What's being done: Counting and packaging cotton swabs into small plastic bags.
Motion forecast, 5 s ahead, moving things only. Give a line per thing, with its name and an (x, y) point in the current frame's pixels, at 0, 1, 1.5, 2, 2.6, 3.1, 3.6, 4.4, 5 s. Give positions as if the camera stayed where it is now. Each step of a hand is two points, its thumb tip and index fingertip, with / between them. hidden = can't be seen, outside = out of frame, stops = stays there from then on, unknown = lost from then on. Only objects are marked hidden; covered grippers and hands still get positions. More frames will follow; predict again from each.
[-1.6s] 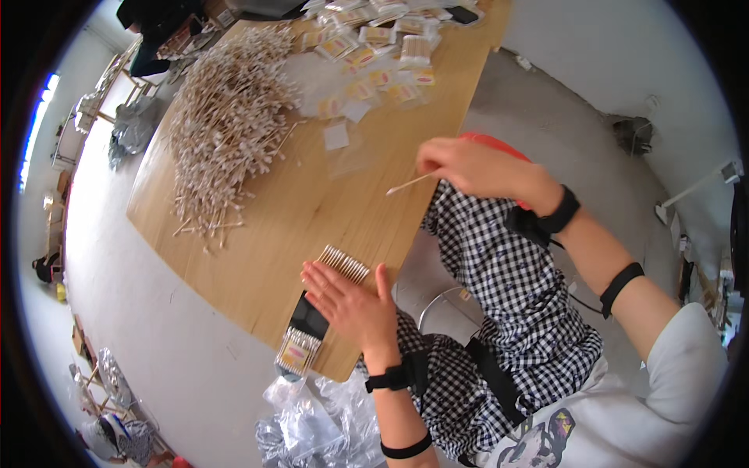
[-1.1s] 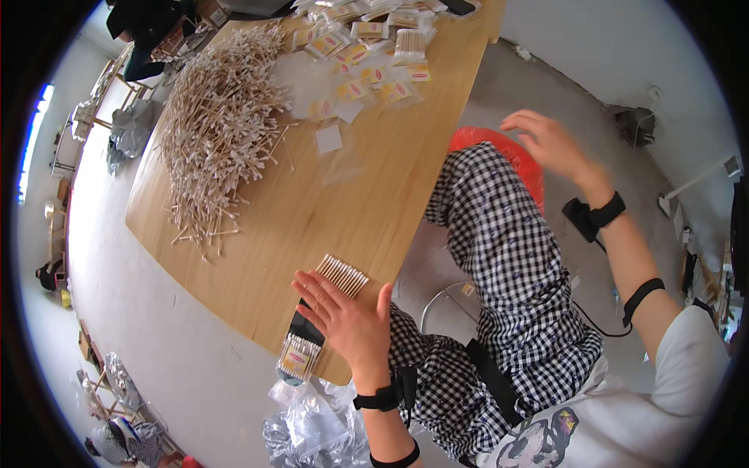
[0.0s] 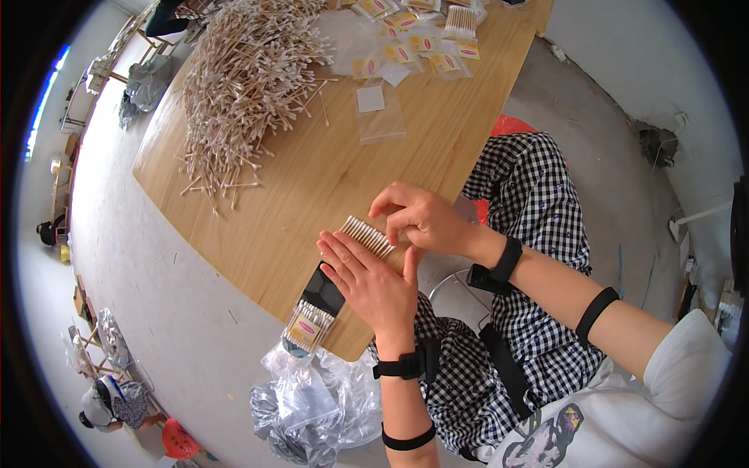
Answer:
row of cotton swabs: (360, 245) (361, 245) (361, 245) (361, 245) (362, 245) (363, 246) (370, 251) (365, 262) (343, 286)
small bunch of cotton swabs: hidden hidden hidden hidden hidden (346, 228) (335, 226) (330, 203) (330, 203)
right hand: (400, 229)/(399, 239) (395, 222)/(391, 233) (389, 223)/(385, 228) (384, 225)/(379, 224) (374, 209)/(372, 217) (369, 216)/(370, 218) (346, 215)/(350, 209) (366, 223)/(348, 205) (328, 268)/(300, 244)

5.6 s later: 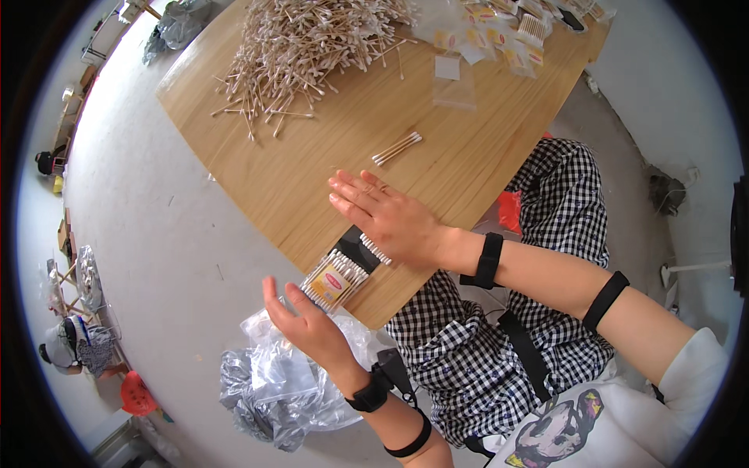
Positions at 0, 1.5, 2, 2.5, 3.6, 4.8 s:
row of cotton swabs: (382, 242) (344, 274) stops
small bunch of cotton swabs: (397, 149) (397, 149) (395, 151) (417, 164) hidden hidden
bunch of cotton swabs: hidden hidden (371, 82) (397, 133) hidden (413, 192)
left hand: (283, 287)/(275, 280) (306, 274)/(275, 271) (424, 192)/(416, 167) (416, 195)/(412, 177) (410, 195)/(395, 181) (380, 223)/(357, 179)
right hand: (362, 227)/(332, 197) (391, 165)/(376, 119) (386, 110)/(353, 93) (418, 164)/(407, 147) (315, 144)/(312, 108) (421, 192)/(398, 177)

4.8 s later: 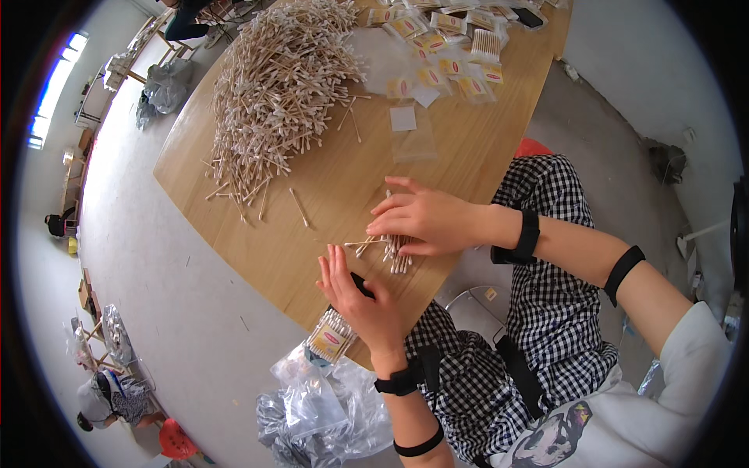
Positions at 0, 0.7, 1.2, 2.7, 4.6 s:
bunch of cotton swabs: (392, 247) (392, 250) (377, 263) (398, 248) (402, 263)
left hand: (367, 279)/(338, 246) (360, 269)/(359, 262) (360, 261)/(363, 252) (436, 253)/(369, 245) (455, 275)/(381, 259)
right hand: (399, 245)/(375, 236) (413, 241)/(397, 238) (396, 260)/(377, 253) (418, 233)/(412, 225) (427, 199)/(425, 196)

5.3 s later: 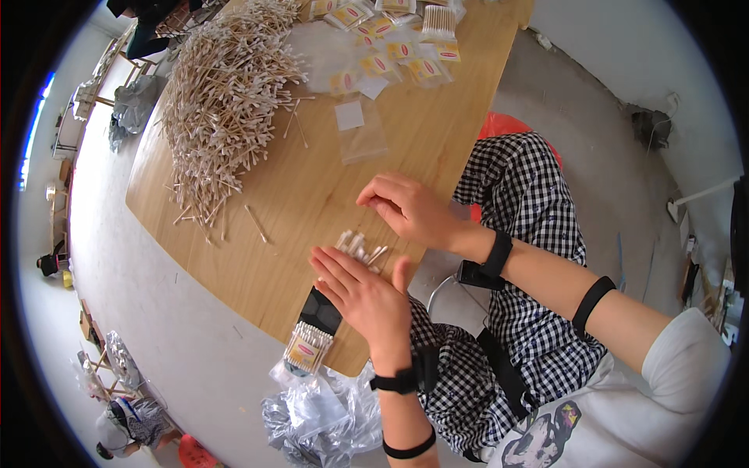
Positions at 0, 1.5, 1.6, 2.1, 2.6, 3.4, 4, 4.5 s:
single cotton swab: hidden hidden hidden (380, 264) (565, 134) hidden hidden hidden
left hand: (405, 256)/(328, 247) (401, 254)/(320, 240) (408, 260)/(325, 243) (412, 271)/(328, 248) (412, 270)/(330, 249) (317, 330)/(298, 297) (316, 339)/(298, 306) (327, 327)/(306, 296)
right hand: (377, 205)/(369, 203) (377, 212)/(372, 207) (375, 227)/(372, 220) (399, 265)/(399, 255) (575, 141)/(576, 134) (379, 230)/(356, 206) (385, 288)/(361, 236) (368, 246)/(353, 206)

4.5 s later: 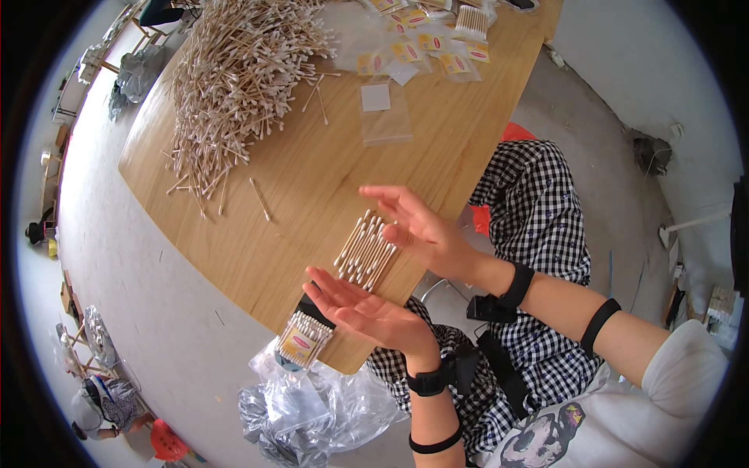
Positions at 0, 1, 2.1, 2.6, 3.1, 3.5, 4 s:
single cotton swab: hidden hidden (391, 231) (582, 154) hidden hidden hidden
left hand: (330, 318)/(306, 283) (303, 308)/(286, 269) (433, 252)/(346, 240) (433, 266)/(343, 250) (436, 262)/(350, 244) (431, 261)/(348, 245) unknown
right hand: (384, 232)/(368, 190) (369, 207)/(335, 190) (405, 220)/(402, 213) (587, 152)/(583, 146) (412, 237)/(413, 244) (410, 236)/(412, 247) (409, 233)/(405, 247)

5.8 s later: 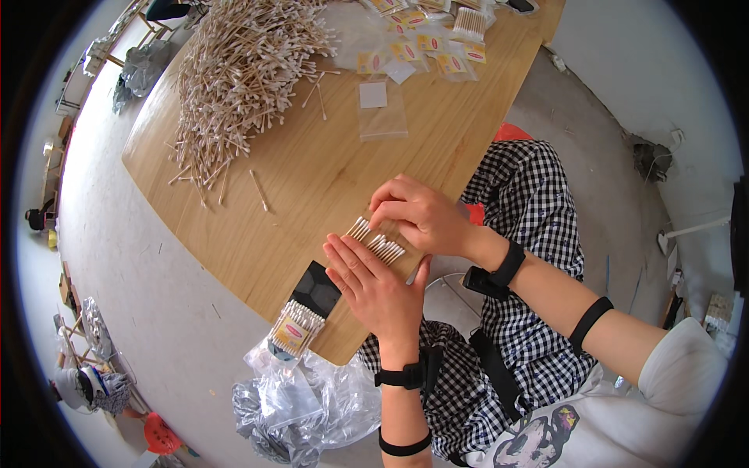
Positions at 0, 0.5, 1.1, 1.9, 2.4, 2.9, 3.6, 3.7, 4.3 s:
bunch of cotton swabs: (373, 248) (374, 249) (375, 248) (371, 250) (373, 248) (376, 246) (355, 251) (355, 255) (356, 266)
single cotton swab: hidden hidden (361, 230) (465, 165) hidden hidden hidden hidden hidden
single cotton swab: hidden hidden (353, 228) (347, 232) (337, 215) (328, 197) (312, 182) stops
right hand: (389, 223)/(380, 227) (387, 223)/(378, 224) (386, 225)/(377, 223) (498, 160)/(502, 150) (552, 138)/(549, 127) (337, 192)/(332, 187) (344, 217)/(331, 185) (332, 223)/(316, 188) (338, 244)/(307, 214)

